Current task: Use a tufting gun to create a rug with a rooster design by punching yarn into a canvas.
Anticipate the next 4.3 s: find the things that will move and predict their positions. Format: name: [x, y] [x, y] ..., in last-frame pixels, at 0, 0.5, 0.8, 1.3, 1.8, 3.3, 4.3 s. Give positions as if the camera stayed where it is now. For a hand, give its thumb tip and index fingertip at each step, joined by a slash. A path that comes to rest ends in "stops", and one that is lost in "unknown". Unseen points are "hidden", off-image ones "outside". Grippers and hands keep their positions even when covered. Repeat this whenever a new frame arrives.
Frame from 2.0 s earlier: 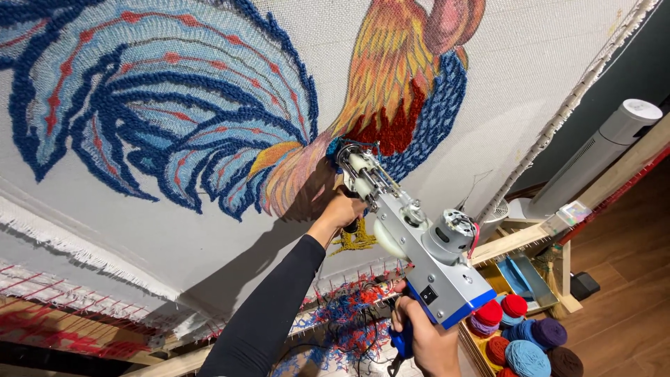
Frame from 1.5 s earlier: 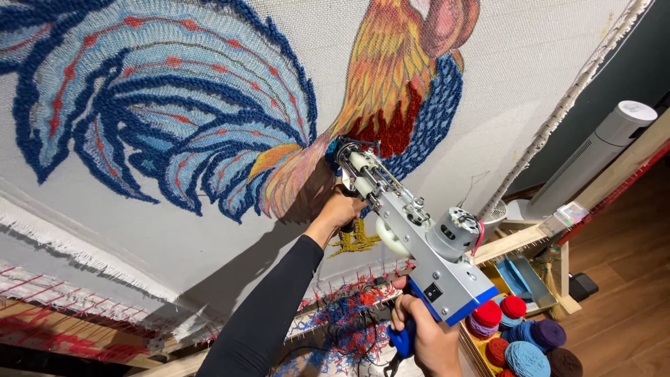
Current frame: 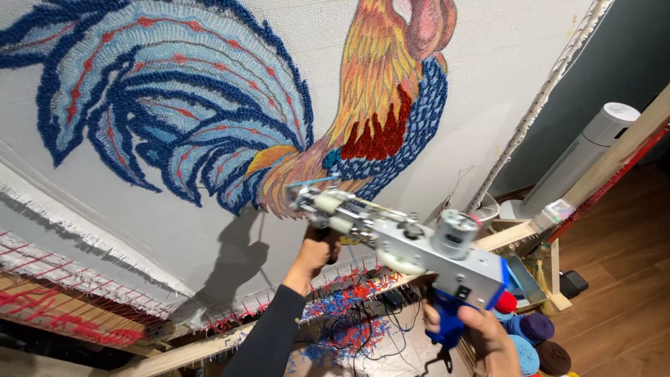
silver and blue tufting gun: [410, 246] [316, 252] [293, 258] [289, 260] [268, 270] [270, 247] [266, 305]
left hand: [337, 231]/[336, 237] [271, 262]/[271, 269] [255, 268]/[255, 277] [249, 271]/[256, 281] [232, 283]/[237, 290] [203, 274]/[193, 260] [182, 341]/[176, 327]
right hand: [469, 304]/[451, 289] [354, 181]/[354, 178] [344, 172]/[345, 172] [331, 183]/[335, 180] [324, 182]/[325, 181] [374, 204]/[376, 198] [368, 259]/[364, 251]

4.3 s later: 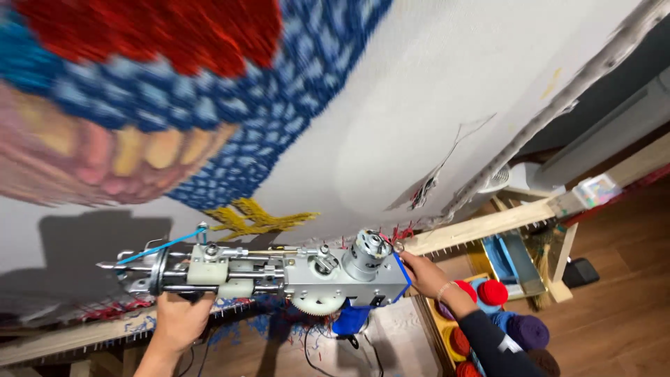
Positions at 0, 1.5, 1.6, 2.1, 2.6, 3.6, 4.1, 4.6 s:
silver and blue tufting gun: [293, 278] [342, 314] [343, 314] [350, 309] [354, 310] [363, 311] [364, 312] [369, 311]
small metal scissors: [399, 247] [368, 225] [362, 223] [377, 222] [370, 217] [405, 206] [387, 210] [404, 202]
left hand: [215, 284]/[213, 270] [265, 282]/[257, 242] [265, 280]/[261, 240] [276, 274]/[267, 234] [281, 273]/[271, 230] [290, 272]/[281, 233] [294, 275]/[283, 232] [295, 273]/[289, 232]
right hand: [400, 266]/[397, 256] [330, 206]/[330, 196] [327, 203]/[328, 195] [336, 202]/[336, 194] [330, 195]/[332, 189] [361, 195]/[362, 181] [346, 190]/[349, 183] [363, 191]/[363, 181]

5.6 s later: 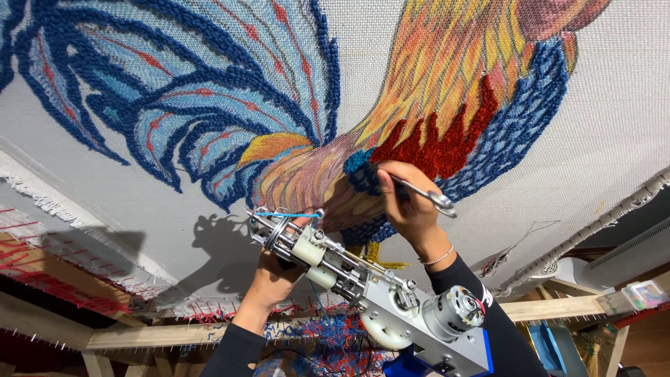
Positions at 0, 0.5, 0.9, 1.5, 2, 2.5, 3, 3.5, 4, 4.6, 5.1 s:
silver and blue tufting gun: [383, 296] [385, 297] [382, 294] [381, 290] [379, 286] [379, 283] [379, 285] [378, 286] [379, 290] [365, 298] [374, 276]
small metal scissors: [419, 191] [419, 191] [436, 187] [428, 190] [427, 189] [427, 187] [430, 190] [426, 188] [415, 191] [474, 232] [468, 256]
left hand: [316, 259]/[308, 217] [317, 259]/[311, 218] [314, 256]/[310, 219] [314, 257]/[308, 216] [312, 254]/[306, 216] [311, 248]/[307, 211] [313, 249]/[307, 212] [309, 247]/[305, 212] [307, 258]/[311, 238] [301, 276]/[301, 270] [301, 275]/[301, 274]
right hand: [383, 172]/[385, 165] [383, 171]/[384, 164] [396, 177]/[395, 166] [389, 175]/[387, 167] [388, 176]/[385, 167] [388, 173]/[384, 164] [392, 174]/[387, 165] [386, 173]/[385, 164] [381, 169]/[382, 163] [466, 242]/[452, 248] [480, 275]/[470, 272]

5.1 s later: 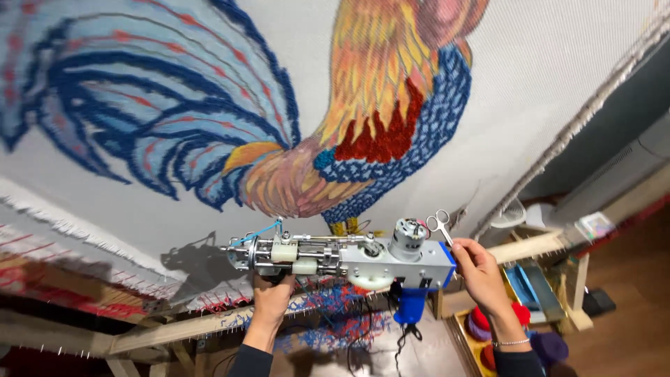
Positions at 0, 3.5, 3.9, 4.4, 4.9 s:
silver and blue tufting gun: [361, 262] [472, 202] [505, 227] [569, 230] [567, 227]
small metal scissors: [444, 230] hidden hidden [475, 373] [475, 373]
left hand: [294, 271]/[294, 270] [374, 208]/[363, 213] [400, 213]/[405, 221] [428, 216]/[443, 210] [427, 222]/[440, 223]
right hand: [456, 246]/[448, 244] [630, 320]/[606, 297] [564, 294]/[522, 283] [643, 314]/[573, 289] [636, 328]/[573, 302]

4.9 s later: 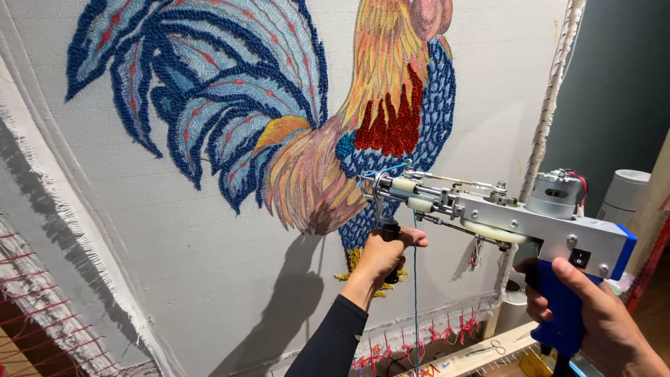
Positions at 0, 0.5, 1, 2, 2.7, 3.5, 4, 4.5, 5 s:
silver and blue tufting gun: [492, 214] [499, 210] [485, 201] [460, 195] [431, 200] [459, 205] [487, 212] [496, 209] [483, 206]
left hand: [414, 234]/[422, 236] [418, 222]/[417, 224] [417, 214]/[408, 208] [406, 206]/[399, 201] [383, 203]/[377, 202] [399, 206]/[406, 207] [417, 217]/[419, 224] [418, 217]/[425, 222] [414, 220]/[416, 226]
right hand: [556, 261]/[525, 271] [540, 275]/[524, 278] [528, 268]/[515, 270] [492, 257]/[491, 261] [437, 266]/[427, 264] [484, 277]/[481, 294] [522, 291]/[505, 280] [535, 289]/[515, 276] [525, 283]/[507, 274]

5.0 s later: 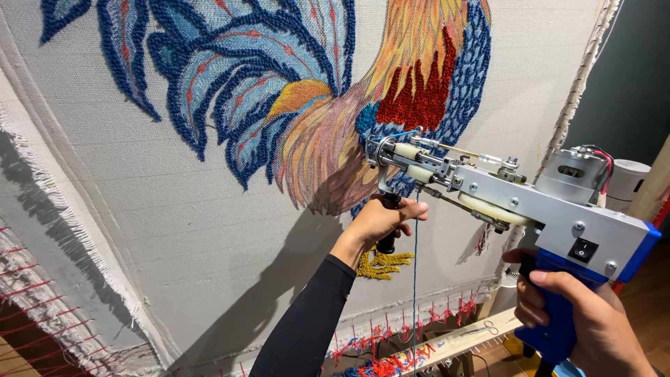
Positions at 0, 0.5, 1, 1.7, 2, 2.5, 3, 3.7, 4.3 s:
silver and blue tufting gun: [498, 194] [475, 189] [519, 206] [513, 200] [500, 193] [462, 180] [465, 180] [501, 197] [497, 197]
left hand: [423, 205]/[423, 212] [415, 192]/[414, 197] [435, 209]/[432, 205] [432, 206]/[427, 201] [427, 201]/[423, 203] [405, 180]/[403, 180] [404, 180]/[405, 178] [421, 197]/[431, 201] [423, 209]/[427, 208]
right hand: [538, 275]/[517, 265] [508, 269]/[497, 259] [563, 301]/[534, 281] [558, 285]/[533, 279] [546, 275]/[524, 267] [484, 250]/[474, 245] [486, 252]/[474, 252] [541, 285]/[527, 270] [538, 281]/[521, 275]

